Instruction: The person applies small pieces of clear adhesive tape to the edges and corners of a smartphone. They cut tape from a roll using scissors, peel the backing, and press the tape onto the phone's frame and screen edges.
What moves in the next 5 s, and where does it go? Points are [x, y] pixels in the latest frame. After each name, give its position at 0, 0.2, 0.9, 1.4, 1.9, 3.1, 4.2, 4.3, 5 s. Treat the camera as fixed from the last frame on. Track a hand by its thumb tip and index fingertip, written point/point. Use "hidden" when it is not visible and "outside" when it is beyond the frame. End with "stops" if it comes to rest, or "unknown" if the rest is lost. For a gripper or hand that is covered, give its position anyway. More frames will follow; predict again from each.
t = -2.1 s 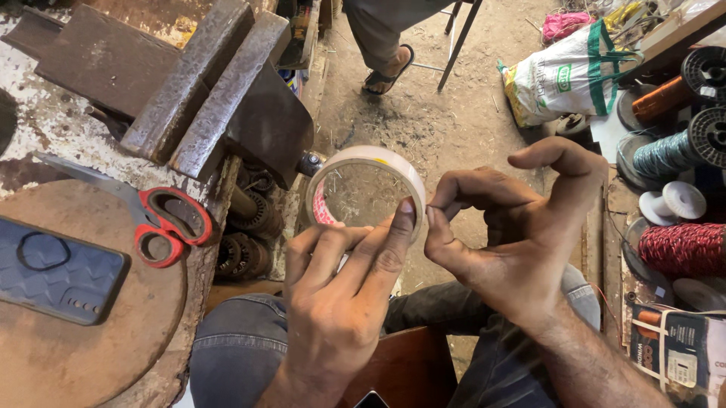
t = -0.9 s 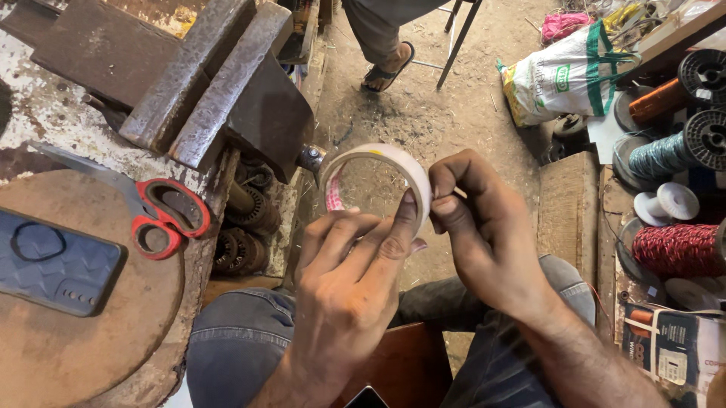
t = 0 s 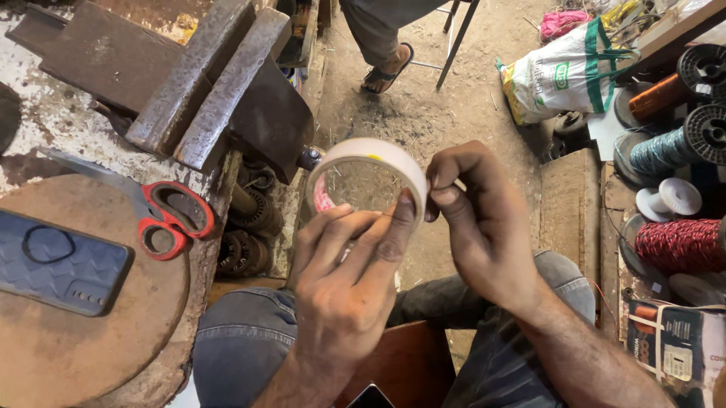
roll of clear tape: [368, 193] [353, 188] [364, 195] [350, 190] [377, 197] [381, 209] [413, 273] [402, 279] outside
red-handled scissors: [144, 203] [144, 203] [144, 203] [144, 203] [144, 203] [144, 203] [144, 203] [144, 203] [72, 294]
left hand: [386, 243]/[406, 193] [379, 237]/[394, 187] [386, 245]/[406, 196] [380, 244]/[392, 193] [396, 247]/[402, 195] [416, 249]/[379, 204] [442, 290]/[440, 218] [442, 292]/[443, 223] outside/[411, 369]
right hand: [435, 187]/[438, 178] [430, 203]/[464, 153] [429, 202]/[482, 139] [428, 205]/[508, 139] [419, 209]/[510, 173] [429, 192]/[428, 189] [481, 147]/[476, 129] [420, 151]/[412, 136] outside

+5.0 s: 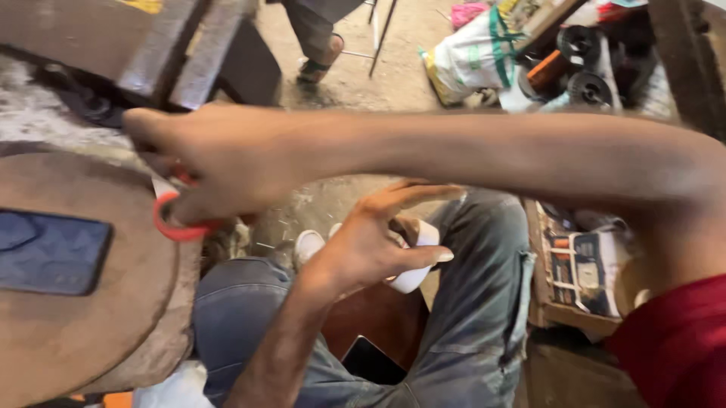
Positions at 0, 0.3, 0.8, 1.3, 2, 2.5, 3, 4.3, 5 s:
roll of clear tape: [411, 254] [420, 274] [430, 281] [433, 294] [427, 306] [355, 256] [108, 276] [76, 277] [76, 277]
red-handled scissors: [168, 187] [601, 200] [528, 296] [519, 297] [515, 303] [502, 264] [199, 182] [155, 180] [155, 180]
light blue smartphone: [372, 363] [372, 363] [372, 363] [372, 363] [372, 363] [372, 363] [372, 363] [362, 344] [400, 202]
cut piece of clear tape: hidden hidden hidden hidden [514, 233] hidden hidden [320, 230] [406, 166]
left hand: [445, 264]/[449, 204] [463, 283]/[482, 210] [491, 290]/[503, 217] [490, 302]/[507, 221] [494, 301]/[511, 213] [405, 303]/[375, 192] [179, 299]/[88, 230] [301, 283]/[299, 233] [404, 197]/[397, 166]
right hand: [183, 224]/[102, 131] [599, 299]/[554, 228] [570, 368]/[564, 306] [581, 374]/[542, 319] [571, 376]/[557, 326] [513, 319]/[480, 276] [230, 230]/[237, 207] [353, 351]/[351, 317] [403, 199]/[408, 159]

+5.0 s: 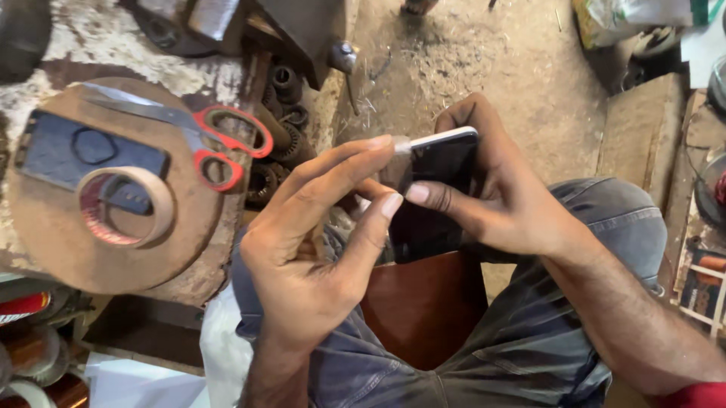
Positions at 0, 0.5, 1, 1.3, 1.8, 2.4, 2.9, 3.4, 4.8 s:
light blue smartphone: [433, 193] [437, 175] [422, 192] [419, 190] [420, 192] [420, 195] [425, 198] [427, 206] [442, 196]
cut piece of clear tape: [397, 162] [406, 137] [392, 145] [388, 146] [387, 151] [386, 152] [392, 150] [393, 159] hidden
left hand: [390, 206]/[375, 163] [403, 179]/[390, 133] [395, 183]/[379, 133] [392, 185]/[372, 127] [392, 185]/[373, 128] [392, 184]/[373, 127] [390, 187]/[375, 129] [395, 194]/[379, 137] [402, 197]/[383, 147]
right hand: [412, 199]/[435, 142] [415, 199]/[440, 144] [414, 198]/[439, 153] [414, 195]/[440, 152] [417, 194]/[445, 151] [418, 193]/[450, 159] [423, 186]/[455, 163] [427, 193]/[466, 169] [440, 202]/[482, 173]

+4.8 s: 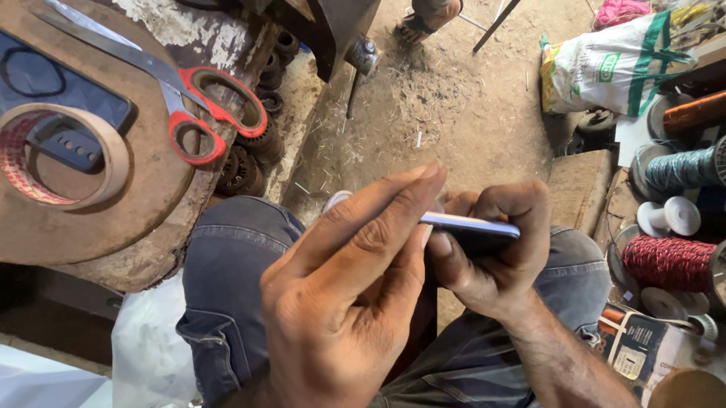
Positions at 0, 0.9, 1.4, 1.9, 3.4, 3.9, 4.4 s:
light blue smartphone: [465, 238] [454, 231] [440, 210] [421, 207] [440, 207] [400, 234] [393, 239]
cut piece of clear tape: hidden hidden [431, 158] [399, 175] hidden hidden hidden
left hand: [425, 231]/[427, 175] [430, 223]/[367, 131] [412, 193]/[359, 145] [389, 189]/[331, 163] [389, 215]/[410, 187] [378, 198]/[380, 234] [323, 181]/[351, 235]
right hand: [438, 236]/[484, 215] [454, 217]/[486, 196] [450, 208]/[473, 188] [429, 217]/[467, 192] [449, 224]/[497, 196] [425, 245]/[453, 214] [434, 229]/[440, 216]

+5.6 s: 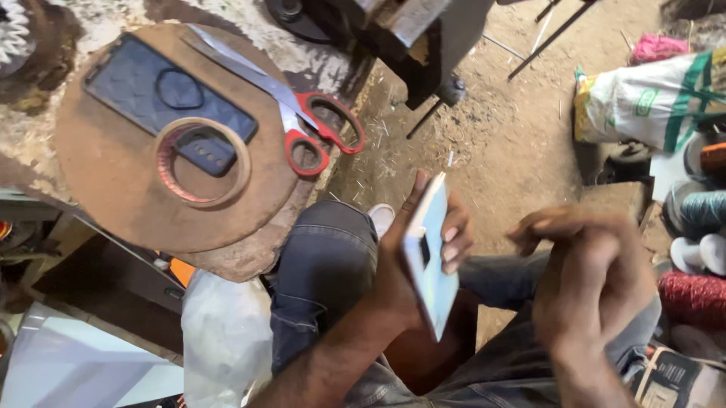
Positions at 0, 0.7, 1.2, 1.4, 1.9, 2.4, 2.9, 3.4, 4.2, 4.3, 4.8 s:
red-handled scissors: [288, 104] [288, 104] [288, 104] [288, 104] [288, 104] [288, 104] [288, 104] [288, 104] [288, 104] [288, 104] [368, 153]
light blue smartphone: [431, 256] [390, 298] [404, 318] [401, 337] [410, 322] [461, 318] [492, 336] [472, 340] [406, 379] [345, 367] [286, 333]
cut piece of clear tape: hidden hidden [428, 249] [429, 265] [445, 250] [476, 291] [507, 333] [508, 333] [424, 298] [353, 295] hidden
left hand: [422, 177]/[446, 234] [382, 213]/[422, 254] [418, 356]/[415, 191] [412, 373]/[429, 226] [417, 330]/[427, 204] [479, 314]/[476, 269] [496, 319]/[522, 299] [503, 321]/[521, 301] [424, 325]/[422, 276] [368, 318]/[358, 274] [316, 283]/[297, 258]
right hand: [571, 224]/[534, 217] [449, 323]/[435, 277] [441, 363]/[431, 350] [438, 381]/[430, 365] [447, 377]/[446, 366] [509, 342]/[505, 326] [528, 338]/[511, 326] [517, 337]/[513, 344] [483, 233]/[479, 226] [395, 200]/[400, 188] [368, 204]/[387, 173]

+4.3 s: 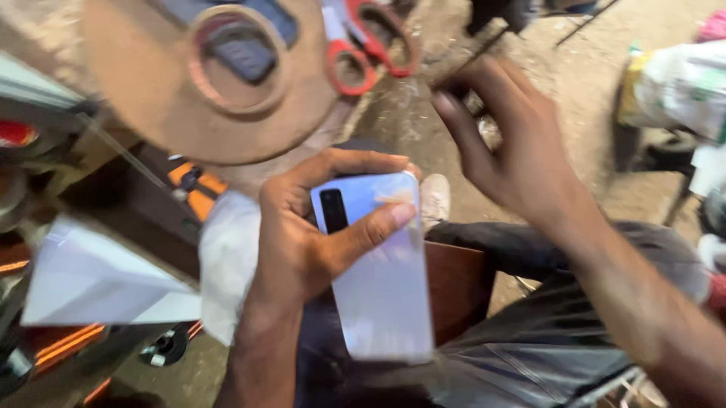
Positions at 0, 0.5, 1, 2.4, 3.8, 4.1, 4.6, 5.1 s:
red-handled scissors: [338, 14] [408, 73] [520, 191] [433, 197] outside stops
light blue smartphone: [377, 266] [315, 231] [328, 219] [331, 211] [339, 225] [339, 234] [421, 262] [581, 182]
left hand: [408, 218]/[401, 173] [350, 186]/[334, 151] [352, 180]/[345, 163] [341, 179]/[362, 176] [330, 186]/[341, 191] [340, 190]/[349, 194] [344, 206]/[332, 159] [637, 104]/[655, 84]
right hand: [446, 106]/[453, 93] [406, 124]/[431, 93] [524, 232]/[547, 171] [452, 219]/[468, 174] [370, 169]/[376, 173] [383, 194]/[380, 187] [474, 195]/[447, 198] [654, 116]/[602, 126]

